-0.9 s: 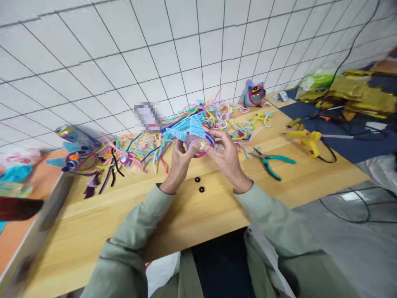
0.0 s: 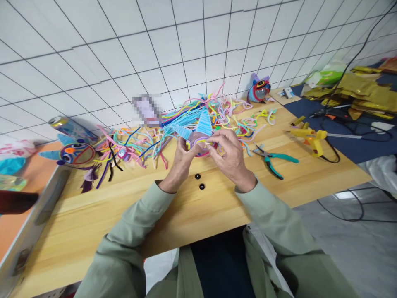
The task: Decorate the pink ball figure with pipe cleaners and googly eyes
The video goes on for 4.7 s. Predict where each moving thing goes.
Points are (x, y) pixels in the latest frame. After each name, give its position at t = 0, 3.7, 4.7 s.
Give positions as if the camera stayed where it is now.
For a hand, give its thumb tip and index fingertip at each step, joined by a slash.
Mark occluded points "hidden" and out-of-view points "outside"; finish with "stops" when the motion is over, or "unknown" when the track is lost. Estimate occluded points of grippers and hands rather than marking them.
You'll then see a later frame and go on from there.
pink ball figure with blue ears: (198, 141) (198, 149) (196, 147)
yellow hot glue gun: (313, 137) (311, 137) (226, 140)
left hand: (202, 141)/(192, 141) (198, 150)/(194, 141) (195, 144)/(195, 141)
right hand: (208, 144)/(205, 142) (302, 139)/(310, 144) (230, 149)/(226, 148)

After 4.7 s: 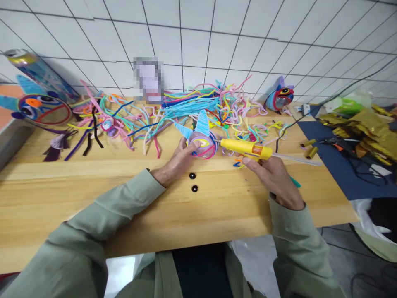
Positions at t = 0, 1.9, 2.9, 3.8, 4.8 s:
yellow hot glue gun: (251, 151) (310, 158) stops
right hand: (240, 157)/(234, 154) (299, 159)/(300, 162) (214, 153)/(213, 154) (213, 158)/(210, 159) (214, 157)/(214, 157)

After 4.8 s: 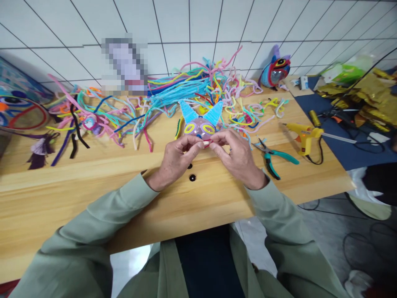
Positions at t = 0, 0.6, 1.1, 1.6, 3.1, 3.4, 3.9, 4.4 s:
yellow hot glue gun: (307, 134) (307, 134) (307, 134) (308, 134) (246, 138) stops
right hand: (207, 144)/(207, 143) (210, 145)/(210, 149) (262, 146)/(266, 149) (299, 140)/(303, 142) (238, 145)/(234, 146) (237, 145)/(237, 149) (236, 146)/(238, 151) (235, 145)/(239, 151)

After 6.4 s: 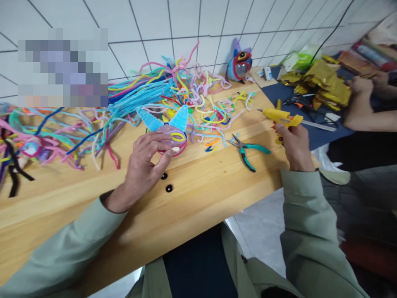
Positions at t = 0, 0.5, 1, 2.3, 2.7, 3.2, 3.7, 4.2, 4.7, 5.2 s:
small white pipe cleaner piece: (176, 149) (174, 148) (173, 149) (184, 146) (184, 148) (185, 149) (186, 151) (186, 149) (184, 149) (186, 155)
left hand: (172, 151)/(173, 151) (172, 149)/(169, 151) (169, 151)/(167, 152) (183, 146)/(177, 154) (181, 150)/(181, 148) (181, 151)/(182, 152) (181, 152)/(181, 156) (183, 153)/(185, 147) (184, 150)/(182, 152) (188, 154)/(181, 162)
right hand: (272, 125)/(273, 126) (273, 135)/(279, 132) (285, 147)/(284, 148) (183, 149)/(189, 151) (183, 150)/(190, 152) (185, 149)/(189, 151) (180, 151)/(184, 153) (182, 148)/(185, 145) (180, 152)/(186, 147) (181, 155)/(187, 153)

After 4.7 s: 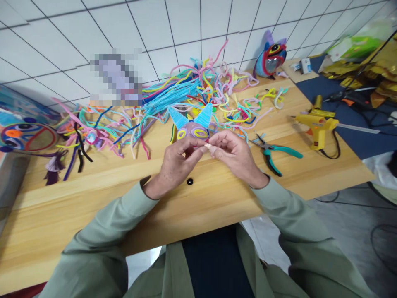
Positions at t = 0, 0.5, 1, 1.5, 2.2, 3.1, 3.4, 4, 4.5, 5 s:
small white pipe cleaner piece: (207, 146) (209, 151) (209, 155) (208, 153) (208, 148) (206, 147) (206, 151) (206, 131) hidden hidden
left hand: (208, 147)/(205, 148) (211, 150)/(203, 158) (216, 155)/(205, 161) (214, 154)/(203, 159) (209, 149)/(201, 154) (203, 151)/(201, 156) (203, 152)/(200, 158) (194, 135)/(194, 131) (200, 136)/(202, 132) (202, 134)/(201, 131)
right hand: (204, 147)/(209, 144) (204, 151)/(210, 150) (207, 155)/(211, 154) (207, 154)/(209, 150) (209, 149)/(208, 153) (208, 148)/(207, 147) (210, 150)/(207, 153) (208, 132)/(212, 137) (205, 134)/(209, 139) (207, 136)/(208, 139)

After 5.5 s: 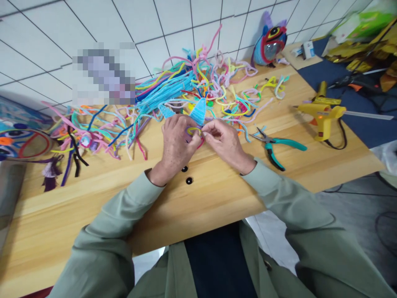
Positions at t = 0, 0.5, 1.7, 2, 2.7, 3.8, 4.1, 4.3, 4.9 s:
left hand: (198, 132)/(196, 128) (198, 133)/(197, 130) (199, 132)/(196, 130) (198, 132)/(196, 129) (193, 127)/(194, 127) (192, 134)/(164, 114) (196, 133)/(167, 109) (195, 134)/(167, 110) (195, 137)/(170, 113)

